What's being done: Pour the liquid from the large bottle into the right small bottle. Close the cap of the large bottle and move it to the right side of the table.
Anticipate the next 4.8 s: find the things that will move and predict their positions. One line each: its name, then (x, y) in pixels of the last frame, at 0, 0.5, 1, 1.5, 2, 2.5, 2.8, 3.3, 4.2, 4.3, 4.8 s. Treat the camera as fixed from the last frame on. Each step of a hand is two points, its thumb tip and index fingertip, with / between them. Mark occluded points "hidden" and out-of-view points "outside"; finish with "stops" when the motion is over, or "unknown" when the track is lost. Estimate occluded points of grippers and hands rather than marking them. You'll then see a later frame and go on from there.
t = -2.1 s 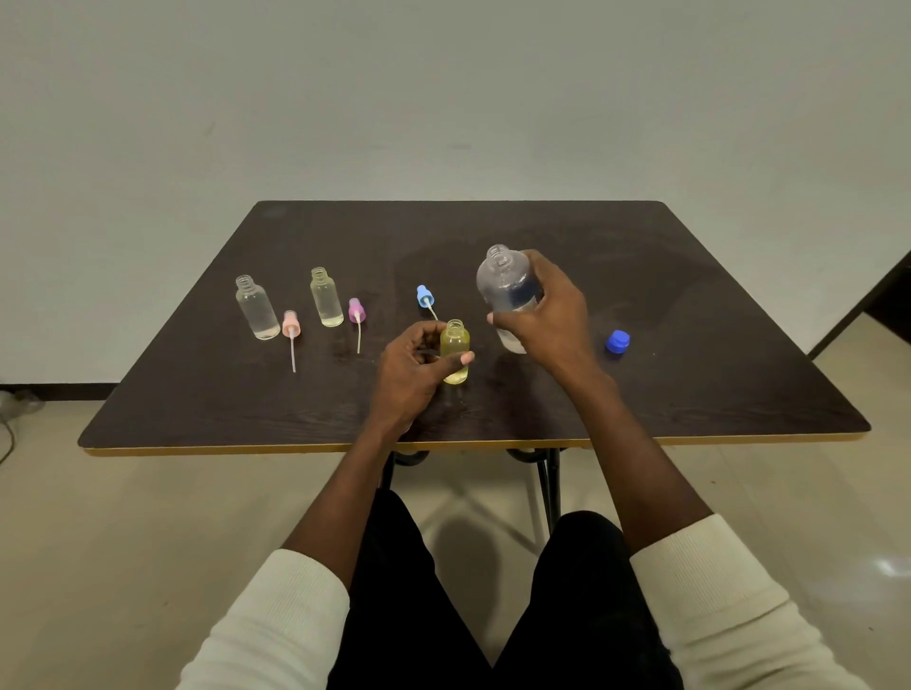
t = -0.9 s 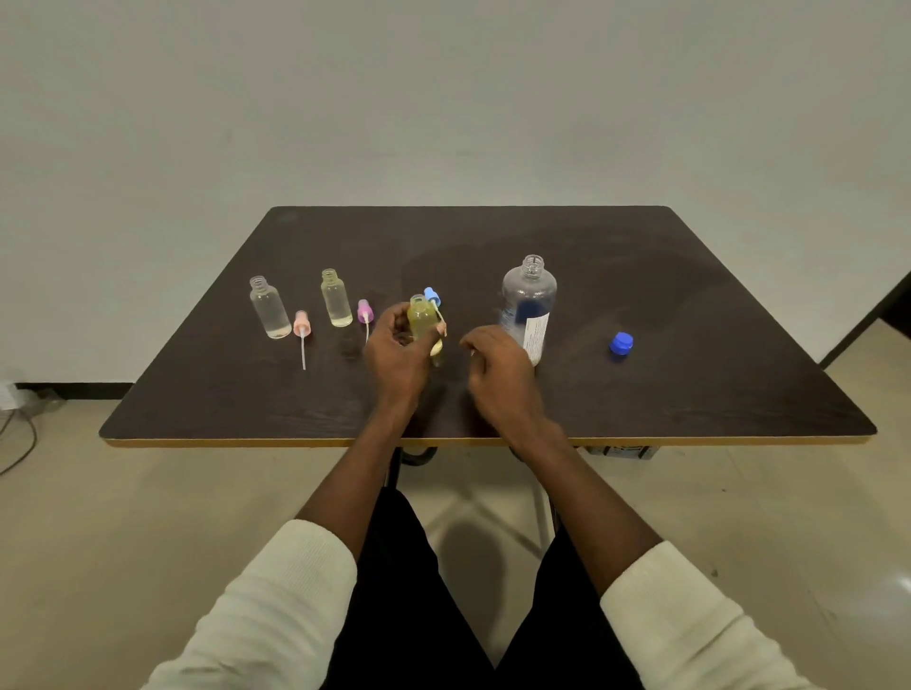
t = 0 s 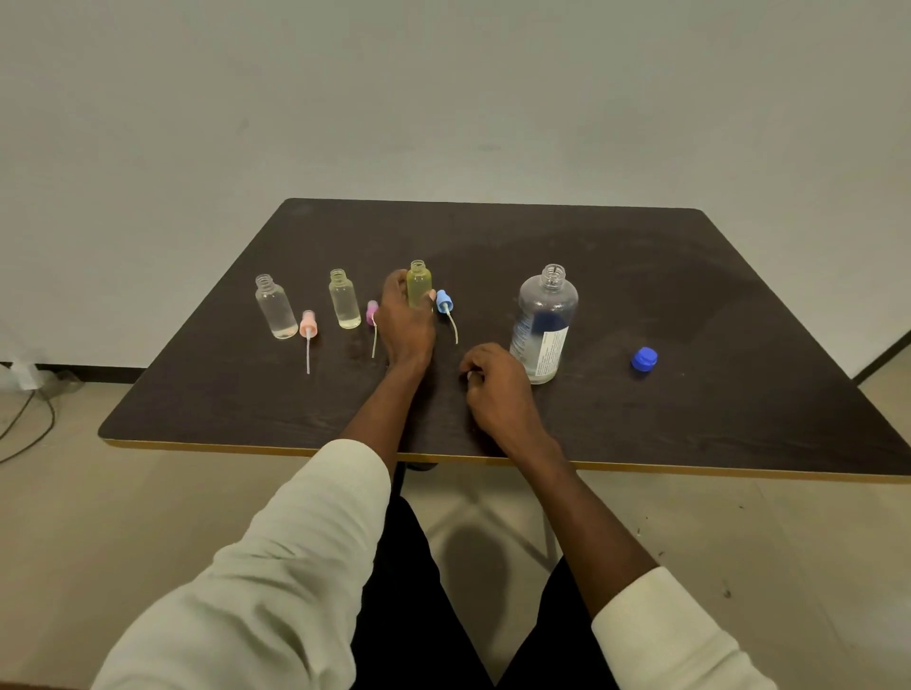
dark blue bottle cap: (645, 359) (645, 359) (645, 359) (640, 354) (635, 357) (609, 291) (562, 262) (549, 269) stops
left hand: (432, 290)/(423, 274) (426, 299)/(399, 280) (455, 337)/(451, 321) (571, 354)/(512, 300) (565, 362)/(520, 314) stops
right hand: (481, 373)/(463, 374) (482, 376)/(466, 377) (532, 373)/(516, 377) (627, 352)/(651, 323) (628, 361)/(640, 339) (598, 303)/(612, 279) (566, 274)/(558, 243) (553, 280)/(544, 253) (542, 280)/(538, 243) (548, 280)/(541, 250) (544, 283)/(547, 258)

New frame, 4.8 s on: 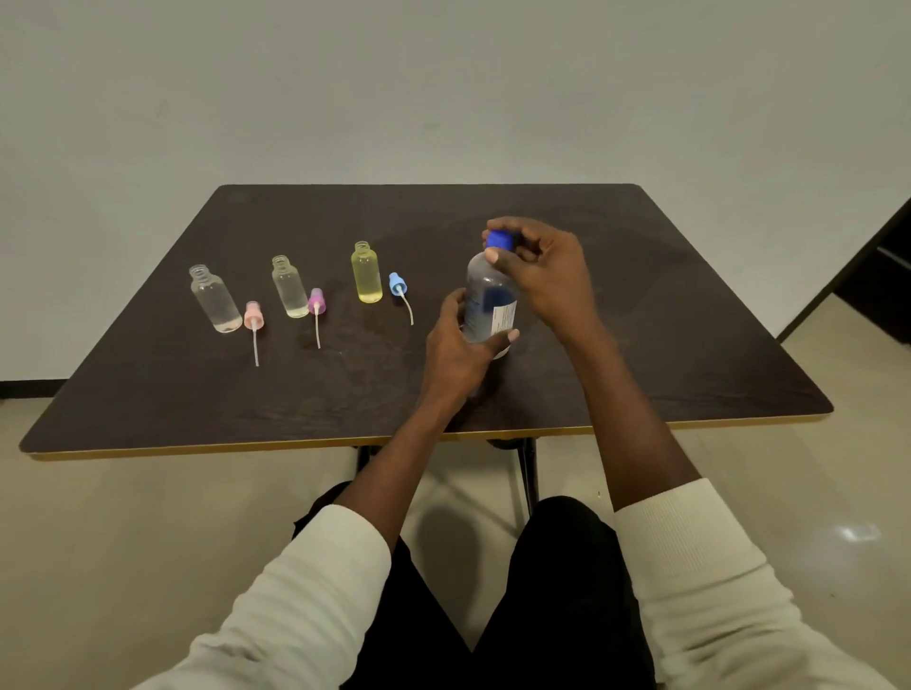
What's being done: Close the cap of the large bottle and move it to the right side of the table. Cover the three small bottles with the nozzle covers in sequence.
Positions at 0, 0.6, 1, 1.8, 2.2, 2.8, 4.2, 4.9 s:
large clear labeled bottle: (490, 300) (492, 301) (493, 299) (493, 301) (492, 300) (491, 298) (543, 277) (627, 280)
dark blue bottle cap: (500, 242) (502, 241) (503, 240) (503, 242) (502, 241) (500, 238) (560, 215) (650, 224)
left hand: (516, 329)/(474, 292) (517, 330)/(474, 293) (517, 328)/(476, 292) (517, 328)/(474, 290) (518, 329)/(476, 290) (517, 328)/(475, 291) (512, 346)/(475, 293) (509, 340)/(496, 316)
right hand: (491, 257)/(493, 232) (472, 254)/(496, 232) (485, 257)/(502, 238) (504, 252)/(497, 220) (483, 261)/(503, 219) (497, 253)/(503, 220) (517, 298)/(544, 271) (588, 294)/(650, 276)

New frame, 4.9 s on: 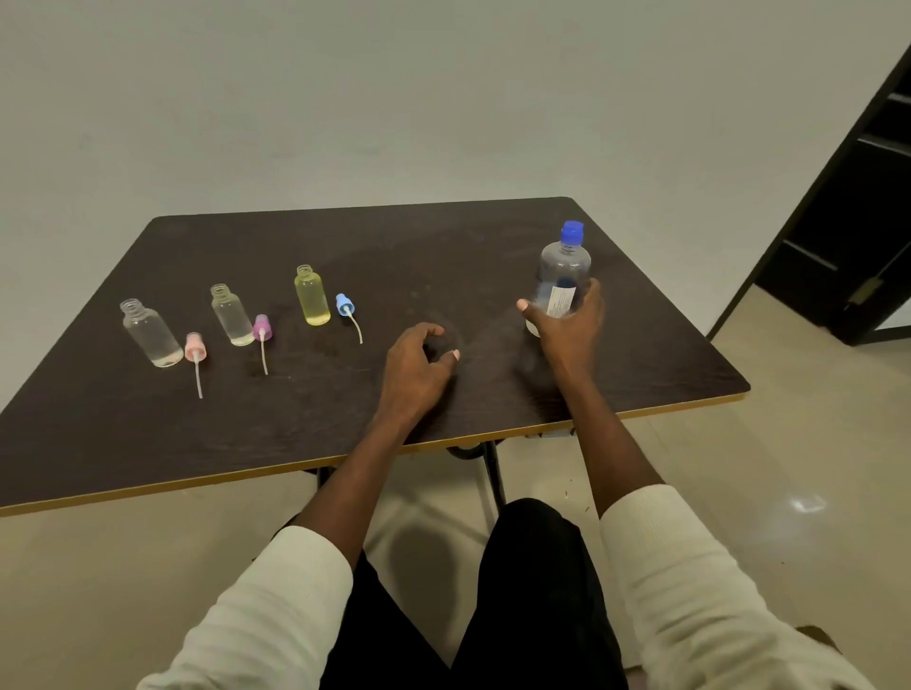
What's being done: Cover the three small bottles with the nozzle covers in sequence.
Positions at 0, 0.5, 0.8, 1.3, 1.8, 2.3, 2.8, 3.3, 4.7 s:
small yellow bottle: (312, 296) (312, 296) (312, 296) (307, 288) (350, 305) (369, 322) stops
light blue spray nozzle: (344, 306) (344, 306) (341, 300) (347, 289) (392, 225) (374, 221) (365, 243) (365, 256) (363, 289)
left hand: (454, 349)/(441, 327) (324, 308)/(296, 297) (334, 293)/(281, 288) (327, 292)/(312, 282) (364, 310)/(347, 294) (381, 331)/(366, 310) (381, 330)/(366, 310) (382, 329)/(367, 310) (374, 326)/(365, 307)
right hand: (523, 299)/(579, 279) (379, 303)/(383, 298) (339, 296)/(356, 309) (345, 292)/(351, 302) (386, 235)/(390, 218) (370, 233)/(375, 216) (362, 255)/(368, 237) (363, 267)/(367, 250) (346, 302)/(366, 292)

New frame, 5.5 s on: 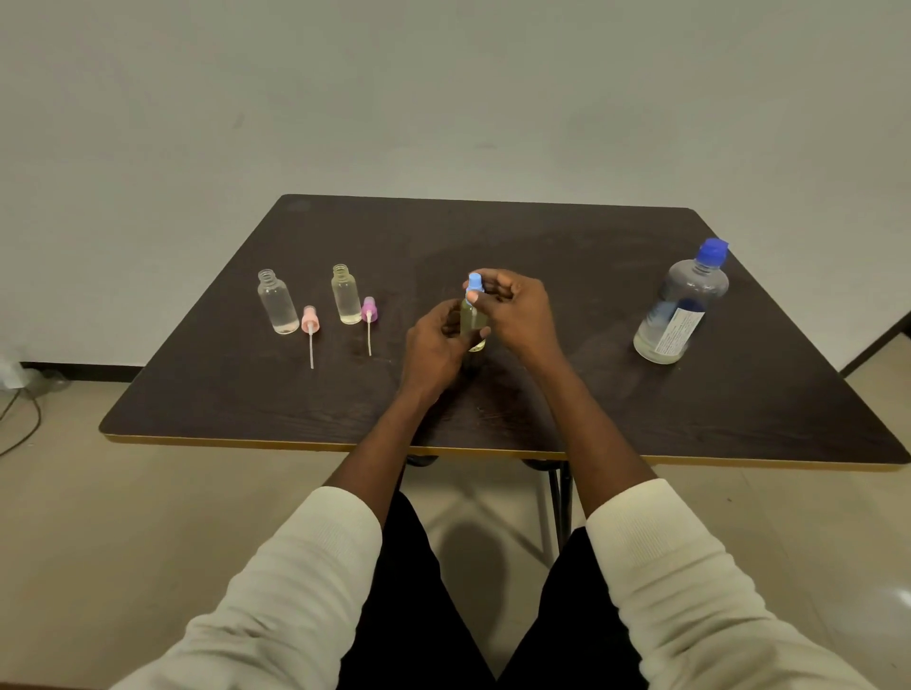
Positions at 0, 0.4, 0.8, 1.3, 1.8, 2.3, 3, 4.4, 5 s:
small yellow bottle: (473, 323) (475, 322) (476, 322) (475, 320) (474, 323) (466, 315) (443, 281) (434, 282) (434, 282)
small pale greenish clear bottle: (346, 294) (346, 294) (346, 294) (346, 294) (346, 294) (346, 294) (346, 294) (349, 292) (387, 303)
light blue spray nozzle: (474, 285) (474, 285) (476, 285) (475, 285) (476, 285) (458, 282) (440, 251) stops
purple spray nozzle: (369, 309) (369, 309) (369, 309) (369, 309) (369, 309) (369, 309) (369, 309) (386, 306) (436, 294)
left hand: (486, 326)/(475, 306) (487, 326)/(476, 306) (489, 328)/(480, 307) (487, 326)/(476, 310) (482, 327)/(477, 305) (476, 321)/(457, 305) (456, 291)/(436, 276) (362, 303)/(337, 275) (399, 304)/(379, 288)
right hand: (474, 296)/(473, 280) (479, 292)/(472, 272) (474, 296)/(473, 274) (474, 297)/(481, 273) (473, 297)/(484, 274) (498, 304)/(499, 298) (499, 319)/(489, 306) (381, 308)/(386, 313) (431, 299)/(440, 298)

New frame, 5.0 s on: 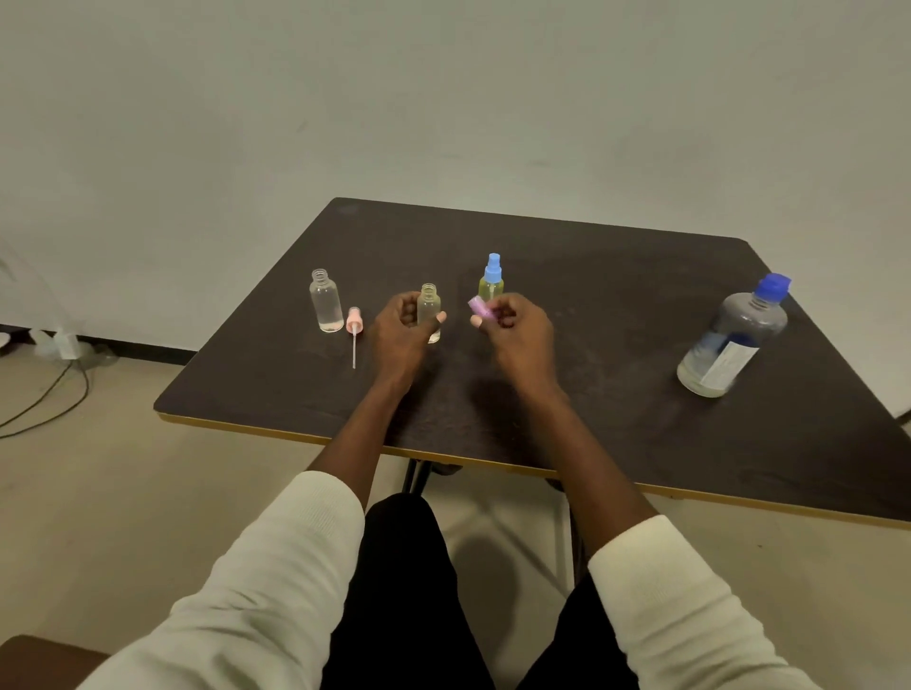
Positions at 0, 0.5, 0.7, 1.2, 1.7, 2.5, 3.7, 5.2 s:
small pale greenish clear bottle: (430, 313) (459, 332) stops
purple spray nozzle: (481, 309) (492, 251) (477, 259) (462, 298) stops
left hand: (442, 315)/(423, 297) (471, 337)/(459, 314) (473, 336)/(461, 313) (470, 340)/(461, 316) stops
right hand: (476, 313)/(484, 312) (485, 268)/(495, 242) (477, 277)/(480, 248) (463, 311)/(462, 290) (455, 306)/(464, 279) (460, 302)/(463, 298) (455, 299)/(463, 296) (464, 310)/(464, 289)

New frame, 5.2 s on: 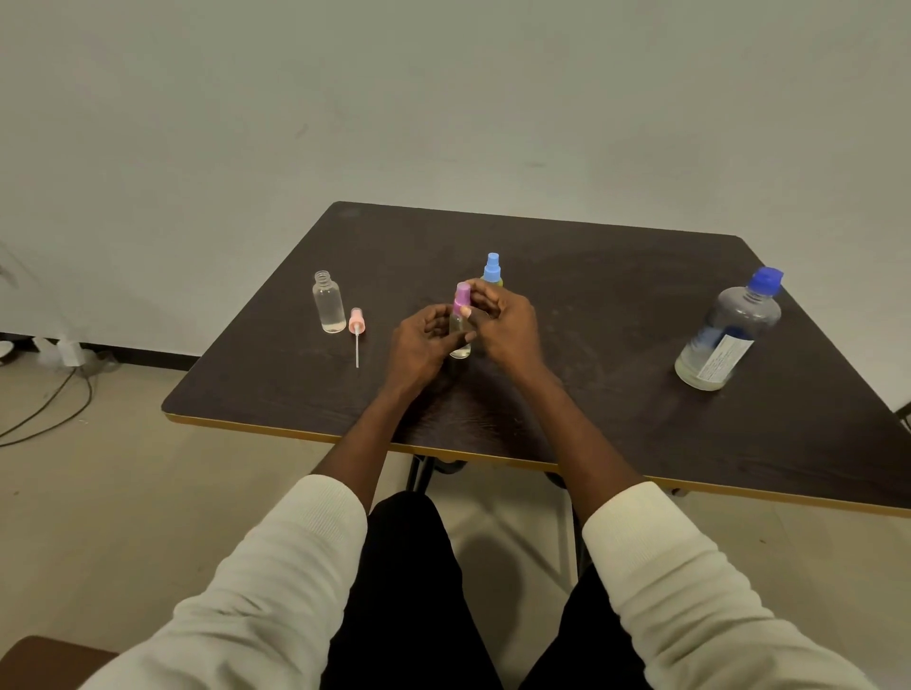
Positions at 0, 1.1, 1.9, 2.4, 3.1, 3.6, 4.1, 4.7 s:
small pale greenish clear bottle: (460, 330) (462, 300) stops
small clear bottle: (329, 303) (329, 303) (329, 303) (329, 303) (334, 305) (397, 331) (500, 344) (500, 345)
purple spray nozzle: (463, 296) (462, 269) stops
light pink spray nozzle: (356, 320) (356, 320) (356, 320) (353, 321) (360, 317) (444, 292) (551, 256) (513, 279)
left hand: (471, 335)/(459, 315) (471, 307)/(463, 285) (333, 316)/(325, 308) (342, 310)/(302, 295) (352, 312)/(332, 295) (408, 342)/(395, 317) (507, 360)/(497, 336) (510, 357)/(500, 333)
right hand: (465, 305)/(465, 284) (503, 340)/(489, 335) (443, 336)/(434, 329) (357, 317)/(371, 327) (354, 307)/(376, 337) (448, 298)/(457, 299) (543, 264)/(547, 249) (510, 287)/(505, 269)

